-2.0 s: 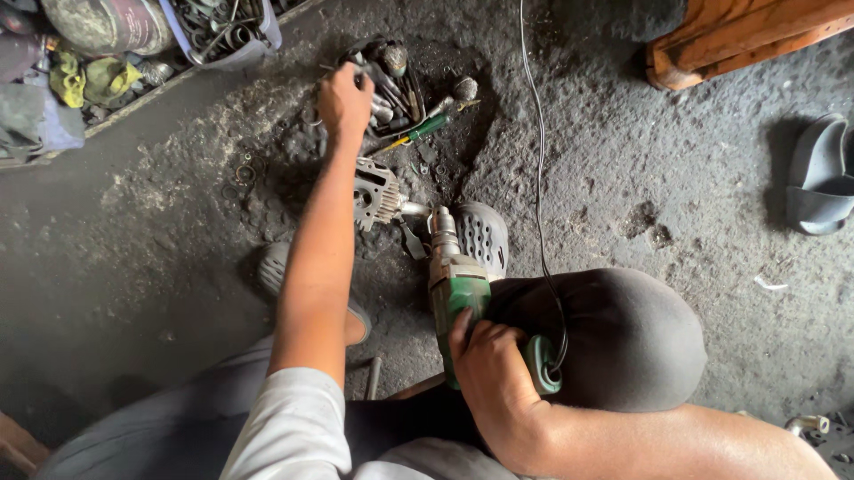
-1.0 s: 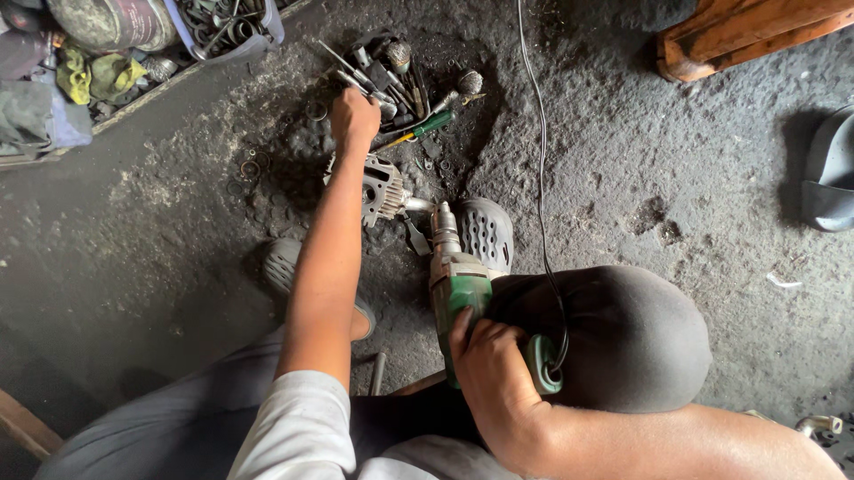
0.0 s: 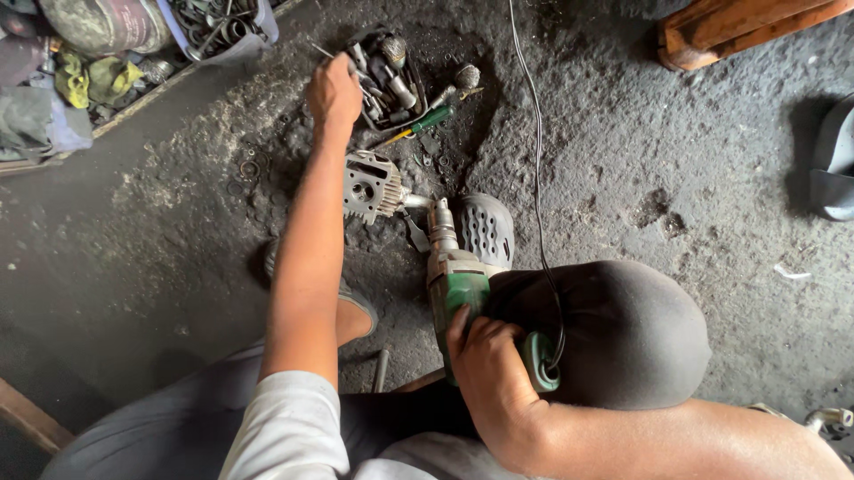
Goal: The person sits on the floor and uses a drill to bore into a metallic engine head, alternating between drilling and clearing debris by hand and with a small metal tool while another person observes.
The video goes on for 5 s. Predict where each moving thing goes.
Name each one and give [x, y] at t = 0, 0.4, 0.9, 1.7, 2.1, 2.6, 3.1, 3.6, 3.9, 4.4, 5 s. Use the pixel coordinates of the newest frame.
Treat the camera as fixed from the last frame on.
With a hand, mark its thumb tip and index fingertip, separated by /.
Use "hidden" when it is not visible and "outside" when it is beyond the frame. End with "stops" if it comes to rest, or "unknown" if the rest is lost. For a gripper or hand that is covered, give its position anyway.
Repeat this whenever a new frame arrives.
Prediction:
long thin metal bit: [334, 57] [344, 70] [352, 68] hidden hidden hidden hidden hidden hidden hidden hidden
left hand: [361, 79]/[356, 73] [369, 113]/[380, 108] [343, 58]/[333, 52] [377, 92]/[378, 102] [366, 89]/[348, 70] [385, 94]/[347, 62] [392, 92]/[359, 61] [411, 154]/[403, 124] [359, 118]/[365, 107] [353, 112]/[357, 96] [417, 88]/[404, 51]

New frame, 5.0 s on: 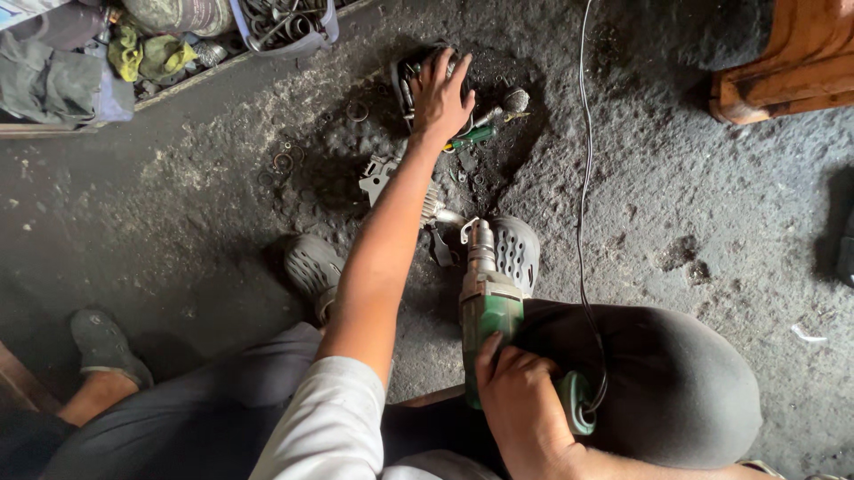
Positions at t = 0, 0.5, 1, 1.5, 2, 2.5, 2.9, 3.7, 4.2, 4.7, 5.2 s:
round grinding stone bit: hidden hidden [382, 72] hidden hidden hidden [374, 56] [430, 61] stops
left hand: [471, 94]/[465, 54] [450, 97]/[442, 61] [397, 72]/[380, 62] [428, 104]/[435, 75] [398, 124]/[409, 122] [409, 103]/[408, 80] [386, 60]/[375, 54] [469, 145]/[472, 133] [417, 74]/[422, 80] [439, 93]/[431, 83] [430, 123]/[430, 137]

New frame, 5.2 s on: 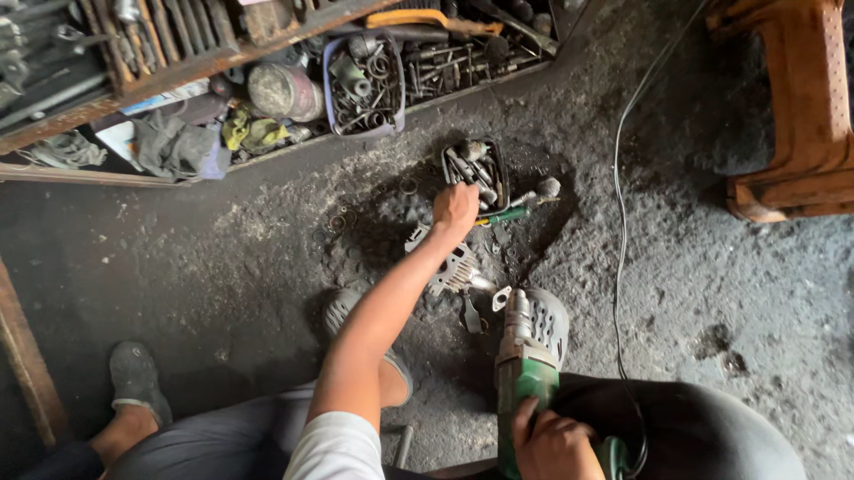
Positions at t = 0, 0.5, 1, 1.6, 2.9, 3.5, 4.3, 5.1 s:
short steel cylindrical bit: hidden hidden [450, 169] [446, 180] [454, 180] [460, 129] [470, 179] [457, 191]
left hand: [469, 192]/[467, 203] [455, 170]/[452, 173] [447, 167]/[435, 171] [433, 179]/[435, 184] [454, 179]/[455, 179] [447, 135]/[453, 122] [451, 183]/[452, 185] [439, 194]/[444, 193]
right hand: [535, 433]/[535, 395] [541, 434]/[540, 387] [537, 437]/[541, 388] [554, 427]/[546, 397] [547, 428]/[542, 397] [549, 422]/[544, 390] [549, 430]/[543, 394] [545, 431]/[542, 393]

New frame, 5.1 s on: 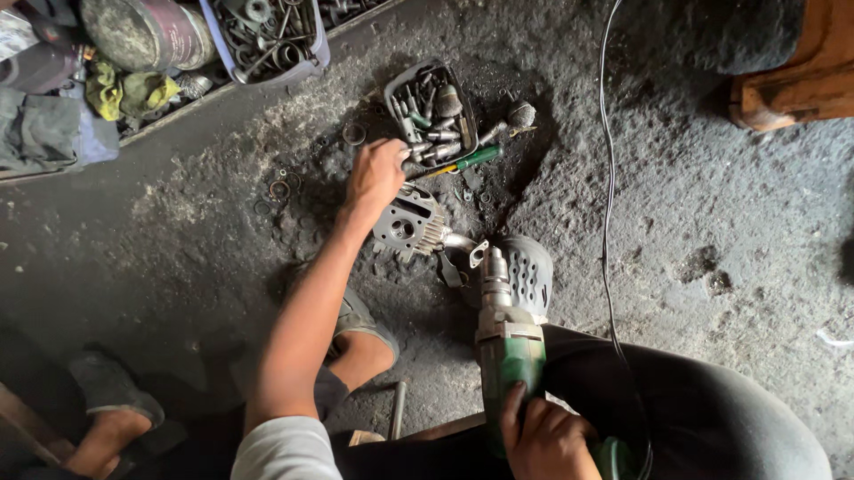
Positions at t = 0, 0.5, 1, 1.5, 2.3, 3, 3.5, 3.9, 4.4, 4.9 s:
green electric drill: [511, 357] [513, 361] [513, 351] [516, 350] [515, 358] [527, 417] [528, 434] [536, 384] [539, 355] [533, 357]
small piece of sandpaper: [248, 3] [248, 3] [248, 3] [248, 3] [248, 3] [248, 3] [248, 3] [248, 3] [278, 61] [250, 8]
left hand: [394, 157]/[400, 154] [401, 147]/[391, 140] [375, 80]/[372, 98] [415, 115]/[422, 128] [431, 131]/[414, 117] outside [324, 459]/[328, 442] [279, 144]/[286, 104] [249, 97]/[244, 52] [234, 22]/[222, 35]
right hand: [529, 421]/[525, 383] [529, 421]/[524, 383] [528, 421]/[526, 378] [528, 422]/[527, 376] [527, 426]/[526, 378] [557, 479]/[537, 421] outside/[534, 438] [559, 440]/[550, 403] [576, 389]/[560, 379] [562, 399]/[549, 378]

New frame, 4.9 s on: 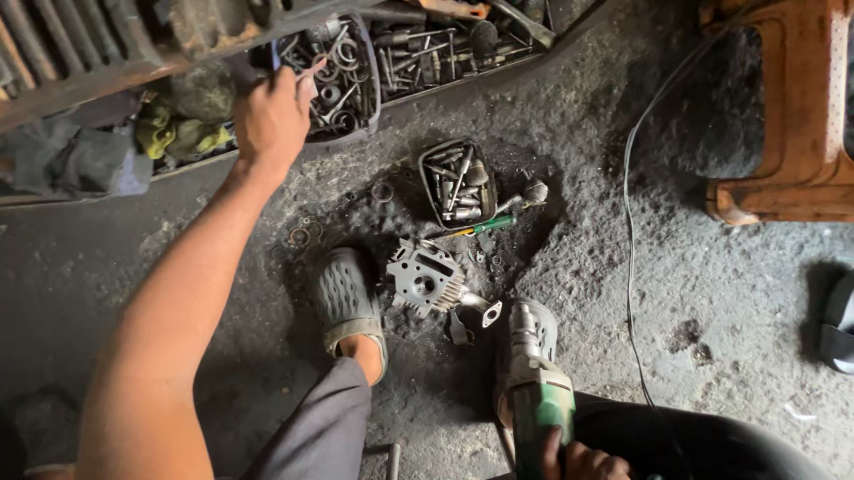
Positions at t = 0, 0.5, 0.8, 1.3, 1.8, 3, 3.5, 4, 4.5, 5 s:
small piece of sandpaper: [311, 72] [308, 94] [313, 96] [307, 123] stops
left hand: [309, 82]/[293, 91] [304, 97]/[302, 70] [310, 110]/[315, 117] [325, 179]/[317, 172] [310, 298]/[299, 290] [334, 293]/[312, 276] [334, 293]/[314, 286] [333, 291]/[315, 282] [333, 290]/[316, 278] [333, 291]/[315, 275]

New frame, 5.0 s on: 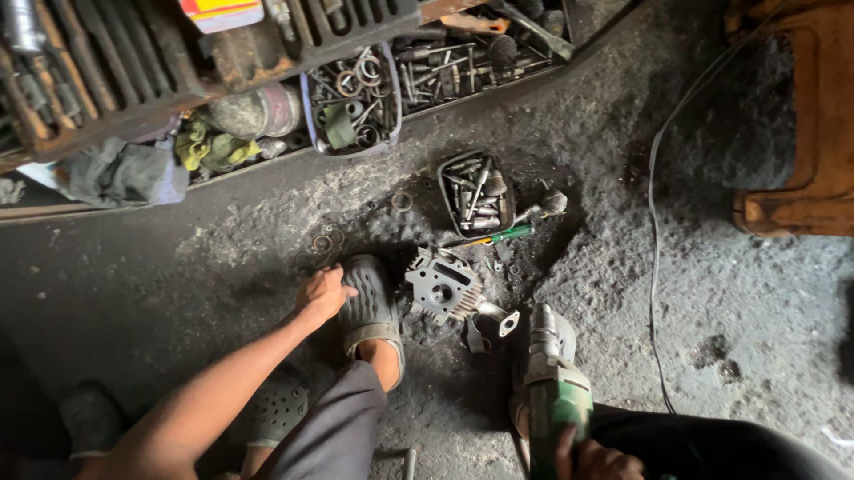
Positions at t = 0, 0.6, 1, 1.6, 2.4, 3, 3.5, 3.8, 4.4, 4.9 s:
left hand: [355, 289]/[339, 274] [355, 291]/[339, 274] [363, 281]/[351, 250] [379, 277]/[361, 244] [351, 309]/[359, 269] [345, 307]/[351, 270] [348, 304]/[353, 267] [347, 301]/[352, 266] [473, 237]/[462, 219] [469, 213]/[466, 211]
right hand: [584, 447]/[574, 423] [582, 430]/[581, 424] [578, 426]/[576, 422] [579, 427]/[574, 420] [578, 416]/[582, 410] [576, 469]/[568, 423] [579, 469]/[569, 424] [584, 471]/[568, 422] outside/[560, 432] outside/[562, 432]

